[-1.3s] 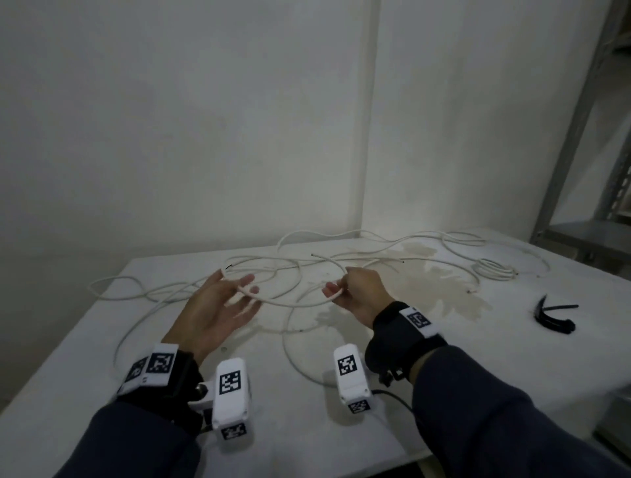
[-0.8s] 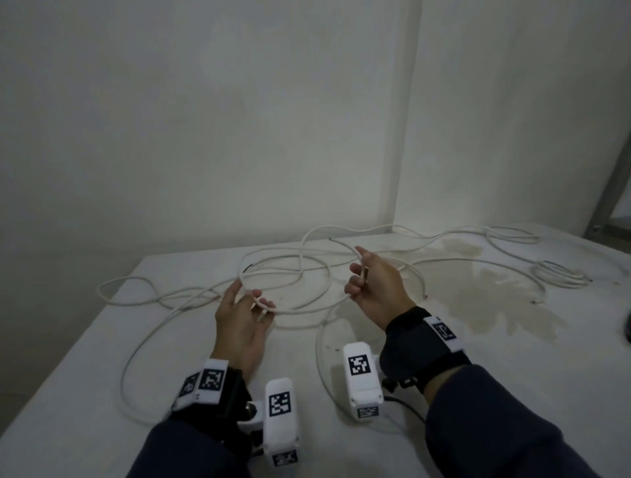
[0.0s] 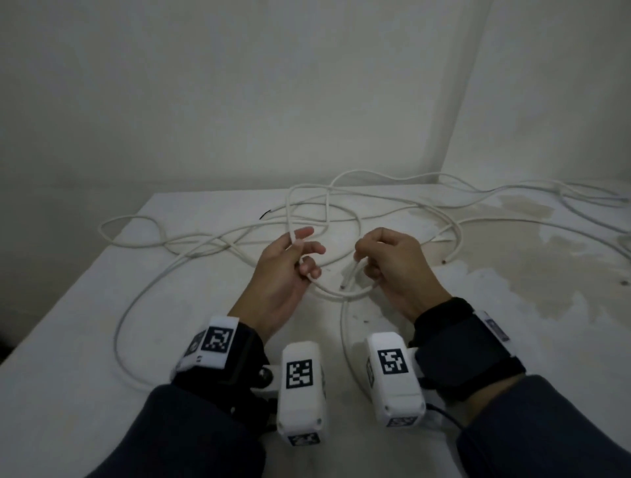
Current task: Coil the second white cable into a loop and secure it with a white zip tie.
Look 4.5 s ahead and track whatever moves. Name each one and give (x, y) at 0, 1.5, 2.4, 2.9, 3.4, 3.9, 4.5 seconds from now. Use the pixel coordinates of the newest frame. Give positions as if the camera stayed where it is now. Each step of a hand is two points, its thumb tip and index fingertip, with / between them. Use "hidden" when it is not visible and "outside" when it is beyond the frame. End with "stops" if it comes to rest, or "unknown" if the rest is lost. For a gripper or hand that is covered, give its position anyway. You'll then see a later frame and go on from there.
white cable: (330, 292) (333, 248) (333, 255) (344, 267) (338, 262) (340, 268) (344, 275)
left hand: (301, 243)/(311, 231) (319, 240)/(330, 247) (300, 238)/(313, 233) (329, 238)/(340, 220) (316, 246)/(332, 236) (318, 231)/(337, 246) (333, 258)/(346, 267)
right hand: (355, 253)/(363, 253) (348, 267)/(333, 234) (372, 208)/(355, 233) (351, 223)/(371, 246) (346, 248)/(327, 238) (343, 249)/(358, 254) (346, 256)/(341, 250)

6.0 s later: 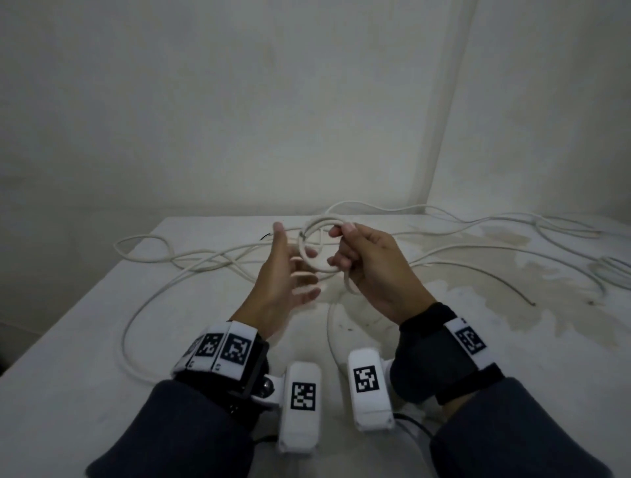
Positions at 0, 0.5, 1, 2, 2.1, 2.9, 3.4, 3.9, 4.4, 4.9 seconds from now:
white cable: (323, 244) (333, 227) (332, 259) (323, 266) (322, 264) (325, 259) (326, 259) (362, 210) (339, 230) (327, 256)
left hand: (285, 226)/(321, 259) (331, 253)/(335, 241) (308, 239)/(320, 233) (318, 237)/(329, 243) (321, 240)/(331, 244) (308, 232)/(327, 234) (306, 231)/(326, 232) (331, 251)/(353, 306) (279, 227)/(290, 221) (303, 232)/(321, 229)
right hand: (344, 224)/(330, 236) (359, 210)/(341, 215) (350, 236)/(344, 239) (328, 246)/(340, 212) (345, 231)/(355, 224) (342, 227)/(326, 251) (340, 229)/(315, 253) (393, 193)/(378, 211) (373, 212)/(357, 224) (350, 228)/(340, 247)

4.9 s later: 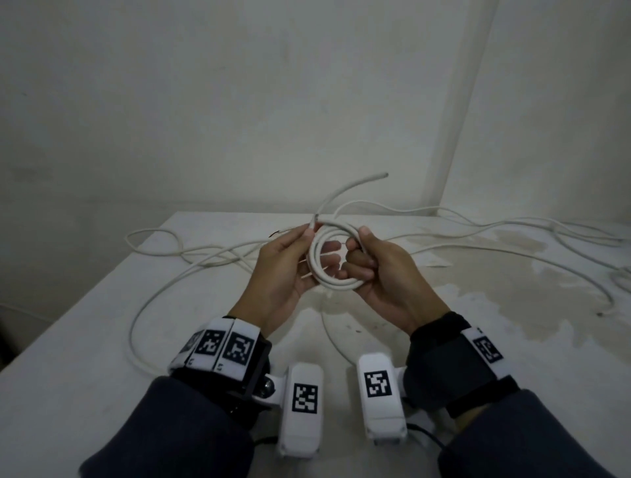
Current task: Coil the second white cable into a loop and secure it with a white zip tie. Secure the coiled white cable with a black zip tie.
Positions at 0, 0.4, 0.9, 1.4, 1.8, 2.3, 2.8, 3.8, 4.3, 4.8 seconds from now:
white cable: (336, 255) (325, 261) (321, 264) (317, 264) (336, 274) (332, 297) (338, 283) (341, 301) (455, 337) (499, 343)
left hand: (313, 230)/(330, 228) (311, 231)/(329, 216) (304, 230)/(319, 231) (296, 225)/(303, 233) (319, 246)/(323, 244) (326, 251)/(335, 271) (321, 252)/(333, 249) (335, 262)/(341, 271) (447, 290)/(454, 303) (496, 302)/(502, 311)
right hand: (361, 228)/(350, 247) (344, 237)/(341, 209) (355, 226)/(335, 235) (335, 249)/(328, 240) (352, 250)/(347, 244) (336, 262)/(344, 261) (341, 265)/(340, 248) (338, 277)/(360, 277) (475, 304)/(482, 310) outside

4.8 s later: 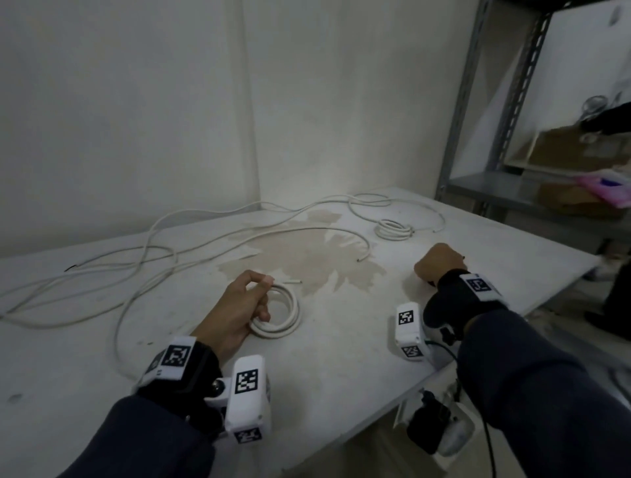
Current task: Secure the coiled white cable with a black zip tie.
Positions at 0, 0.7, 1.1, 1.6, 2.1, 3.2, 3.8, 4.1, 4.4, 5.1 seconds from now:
white cable: (274, 309) (252, 304) (244, 299) (226, 301) (122, 339) (133, 339) (151, 334) (140, 335) (138, 327) (136, 327)
black zip tie: hidden hidden hidden (288, 246) (129, 278) (140, 292) (137, 298) (140, 290) (131, 280) (129, 298)
left hand: (268, 277)/(271, 284) (248, 273)/(249, 278) (235, 269)/(237, 273) (217, 269)/(221, 274) (117, 298)/(116, 307) (130, 293)/(125, 305) (134, 287)/(125, 293) (133, 288)/(146, 294) (122, 285)/(138, 287) (119, 285)/(131, 286)
right hand: (424, 266)/(427, 269) (396, 245)/(395, 237) (412, 272)/(424, 267) (287, 251)/(284, 232) (118, 304)/(118, 287) (130, 313)/(124, 302) (137, 309)/(133, 304) (130, 308)/(126, 301) (119, 275)/(115, 289) (120, 289)/(114, 256)

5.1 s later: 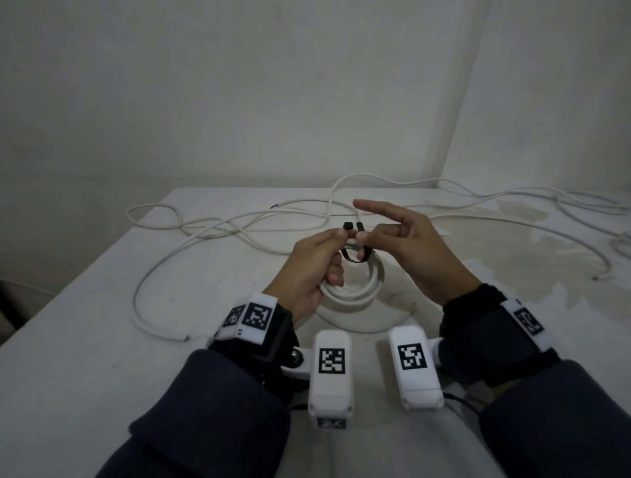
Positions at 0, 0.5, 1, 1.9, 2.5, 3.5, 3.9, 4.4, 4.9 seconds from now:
white cable: (353, 276) (352, 282) (355, 283) (360, 295) (357, 280) (356, 280) (375, 297) (361, 288) (366, 289)
black zip tie: (355, 246) (357, 250) (358, 251) (370, 250) (359, 237) (362, 237) (395, 234) (365, 227) (374, 226)
left hand: (345, 231)/(359, 235) (347, 233)/(362, 239) (352, 235)/(365, 243) (363, 243)/(378, 252) (351, 233)/(367, 239) (352, 240)/(357, 253) (379, 234)/(391, 261) (356, 229)/(366, 250) (375, 230)/(369, 252)
right hand: (355, 235)/(352, 202) (354, 245)/(344, 222) (355, 241)/(348, 228) (366, 228)/(370, 232) (358, 239)/(364, 230) (367, 226)/(358, 227) (401, 202)/(396, 204) (367, 230)/(366, 234) (372, 230)/(374, 232)

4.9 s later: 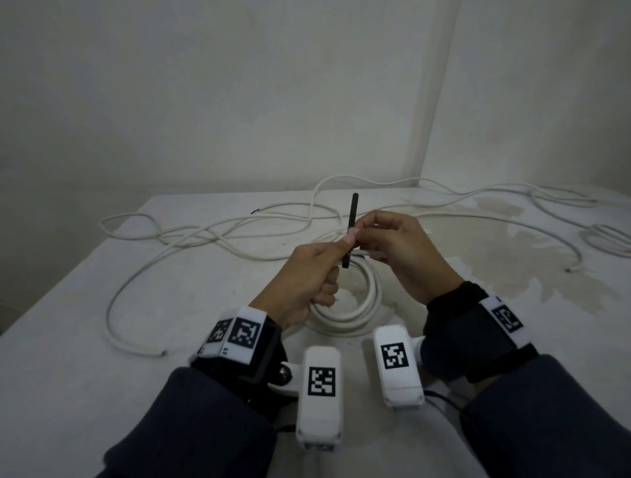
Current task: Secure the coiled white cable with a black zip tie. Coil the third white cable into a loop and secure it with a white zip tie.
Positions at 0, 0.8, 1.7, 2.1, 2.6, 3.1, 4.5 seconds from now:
white cable: (345, 294) (337, 297) (507, 259) (622, 228) (596, 235) stops
black zip tie: (350, 231) (346, 233) (499, 210) outside (626, 228) stops
long white cable: (434, 214) (434, 214) (434, 214) (434, 214) (447, 208) (464, 186) (287, 266)
left hand: (353, 234)/(348, 255) (347, 237)/(355, 259) (529, 210)/(535, 224) (579, 269)/(577, 258) (557, 260)/(571, 264) (432, 107)/(435, 159) (199, 230)/(193, 227)
right hand: (351, 233)/(352, 235) (347, 232)/(348, 235) (550, 239)/(537, 221) outside (567, 254)/(568, 252) (536, 245)/(537, 224) (380, 219)/(380, 188)

